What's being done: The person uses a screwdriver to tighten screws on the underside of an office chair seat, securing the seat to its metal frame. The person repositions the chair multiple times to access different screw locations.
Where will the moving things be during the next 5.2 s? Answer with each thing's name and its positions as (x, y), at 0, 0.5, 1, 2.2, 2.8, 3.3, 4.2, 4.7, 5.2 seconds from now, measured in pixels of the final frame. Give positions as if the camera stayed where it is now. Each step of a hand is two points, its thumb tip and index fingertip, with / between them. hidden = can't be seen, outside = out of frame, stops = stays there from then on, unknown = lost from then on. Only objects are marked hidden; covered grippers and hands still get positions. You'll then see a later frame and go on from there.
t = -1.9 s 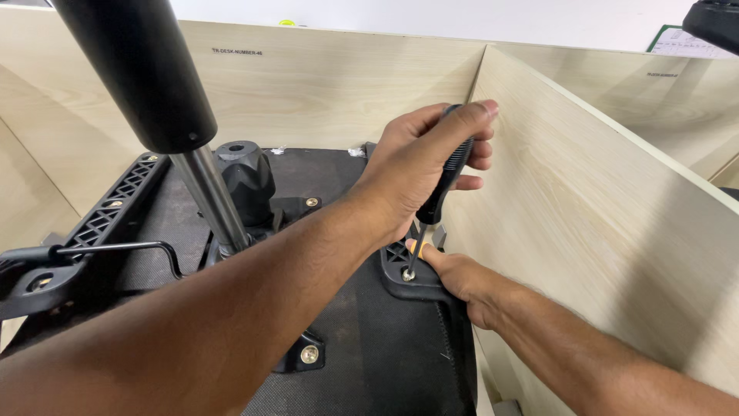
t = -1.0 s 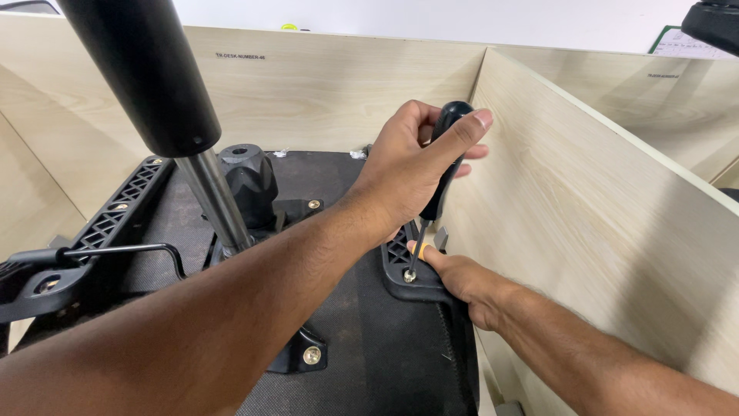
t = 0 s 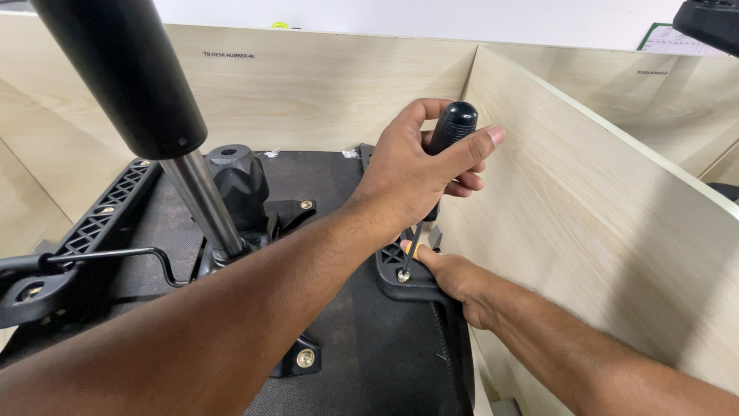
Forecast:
black-handled screwdriver: (434, 199) (438, 197) (424, 196) (429, 191) (420, 193) (421, 191) (402, 191) (404, 189) (397, 191)
left hand: (492, 133)/(461, 122) (464, 97)/(485, 133) (479, 138)/(442, 136) (446, 182)/(442, 172) (477, 176)/(440, 196) (453, 201)/(431, 184) (437, 192)/(418, 203) (421, 197)/(413, 200) (429, 192)/(418, 191)
right hand: (404, 240)/(400, 280) (410, 243)/(398, 281) (410, 245)/(403, 284) (418, 245)/(412, 283) (421, 250)/(398, 287) stops

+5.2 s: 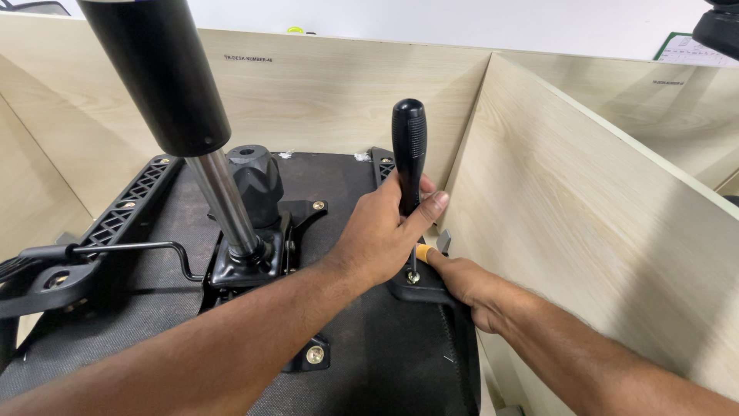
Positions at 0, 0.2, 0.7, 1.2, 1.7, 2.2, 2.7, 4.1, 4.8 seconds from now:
black-handled screwdriver: (410, 194) (410, 192) (419, 195) (431, 197) (423, 191) (429, 197) (434, 195) (420, 192) (370, 233)
left hand: (442, 197)/(430, 195) (420, 192)/(436, 188) (460, 194)/(443, 193) (457, 222)/(429, 218) (433, 194)/(438, 188) (476, 210)/(434, 216) (460, 223)/(425, 217) (446, 199)/(438, 198) (373, 211)/(377, 224)
right hand: (434, 253)/(412, 287) (432, 253)/(411, 286) (431, 253)/(412, 284) (431, 251)/(409, 284) (431, 250)/(408, 286) (433, 249)/(413, 282) (431, 249)/(410, 282) (434, 252)/(409, 286) (418, 245)/(411, 287)

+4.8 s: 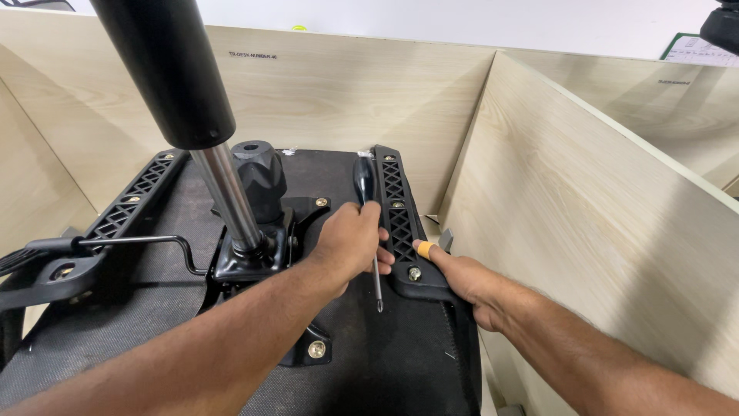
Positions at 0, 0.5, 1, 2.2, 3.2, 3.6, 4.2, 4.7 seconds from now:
black-handled screwdriver: (371, 231) (368, 266) (360, 274) stops
left hand: (374, 209)/(378, 221) (395, 261)/(346, 278) (417, 285)/(423, 264) (430, 288)/(423, 269) (426, 295)/(402, 274) (423, 292)/(411, 271) (421, 296)/(402, 273) (422, 291)/(416, 261)

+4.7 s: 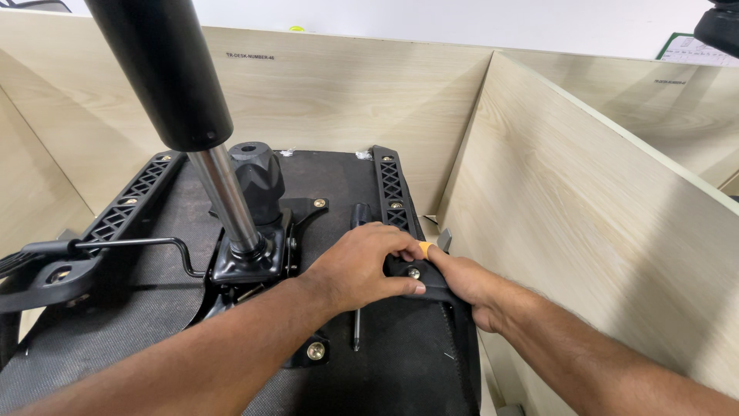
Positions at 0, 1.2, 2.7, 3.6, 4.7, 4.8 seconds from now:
brass-colored screw: (413, 274) hidden (413, 253) (410, 261) stops
left hand: (421, 291)/(414, 261) (424, 283)/(407, 276) (423, 254)/(412, 247) (424, 269)/(412, 263) (421, 265)/(407, 255) (420, 266)/(406, 257)

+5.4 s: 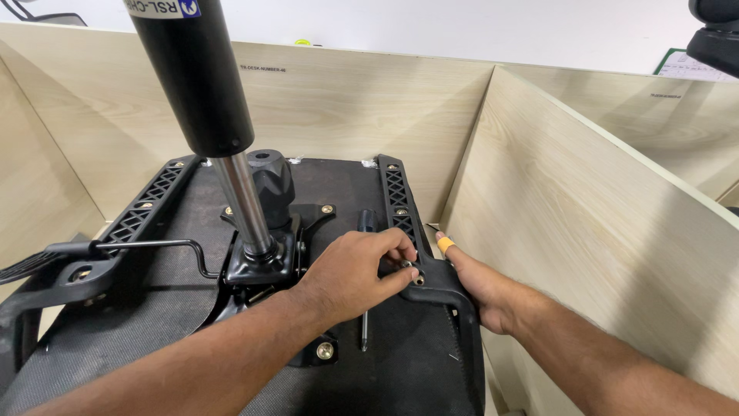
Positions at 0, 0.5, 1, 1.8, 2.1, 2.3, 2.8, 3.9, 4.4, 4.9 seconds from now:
brass-colored screw: (409, 265) (392, 258) (390, 263) (269, 314) (226, 313) (226, 314) (186, 319) outside outside (60, 347)
left hand: (415, 276)/(406, 262) (398, 269)/(392, 256) (393, 275)/(390, 263) (274, 329)/(270, 305) (230, 335)/(225, 316) (228, 338)/(220, 321) (187, 338)/(181, 325) outside outside (72, 360)/(57, 350)
right hand: (443, 235)/(416, 278) (440, 237)/(422, 276) (429, 224)/(425, 228) (280, 288)/(290, 269) (238, 263)/(288, 209) (230, 238)/(274, 201) (222, 230)/(257, 207) (213, 220)/(247, 219) (224, 215)/(252, 220) (220, 211)/(244, 223)

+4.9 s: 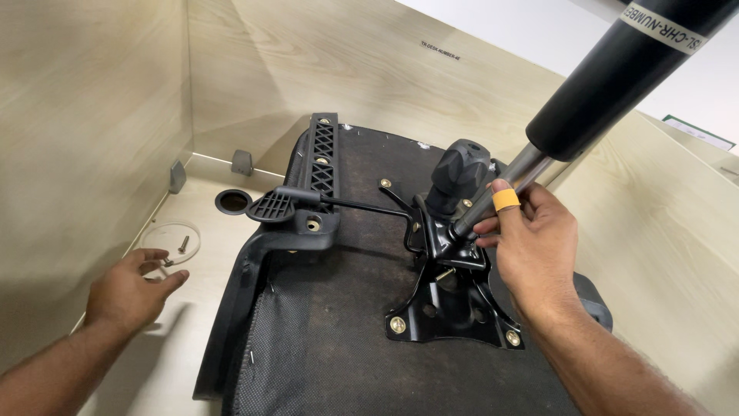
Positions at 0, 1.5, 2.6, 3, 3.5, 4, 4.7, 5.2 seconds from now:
black-handled screwdriver: hidden hidden hidden (549, 281) (554, 263) (641, 213) (675, 195) (668, 194)
left hand: (180, 281)/(159, 266) (162, 264)/(135, 230) (486, 227)/(467, 193) (514, 209)/(484, 198) (517, 206)/(485, 190) (507, 205)/(471, 191) (511, 200)/(478, 189) (529, 169)/(457, 128)
right hand: (498, 185)/(489, 198) (497, 185)/(490, 196) (477, 187)/(479, 188) (506, 239)/(528, 208) (525, 231)/(519, 212) (624, 180)/(610, 181) (641, 168)/(640, 163) (633, 169)/(630, 164)

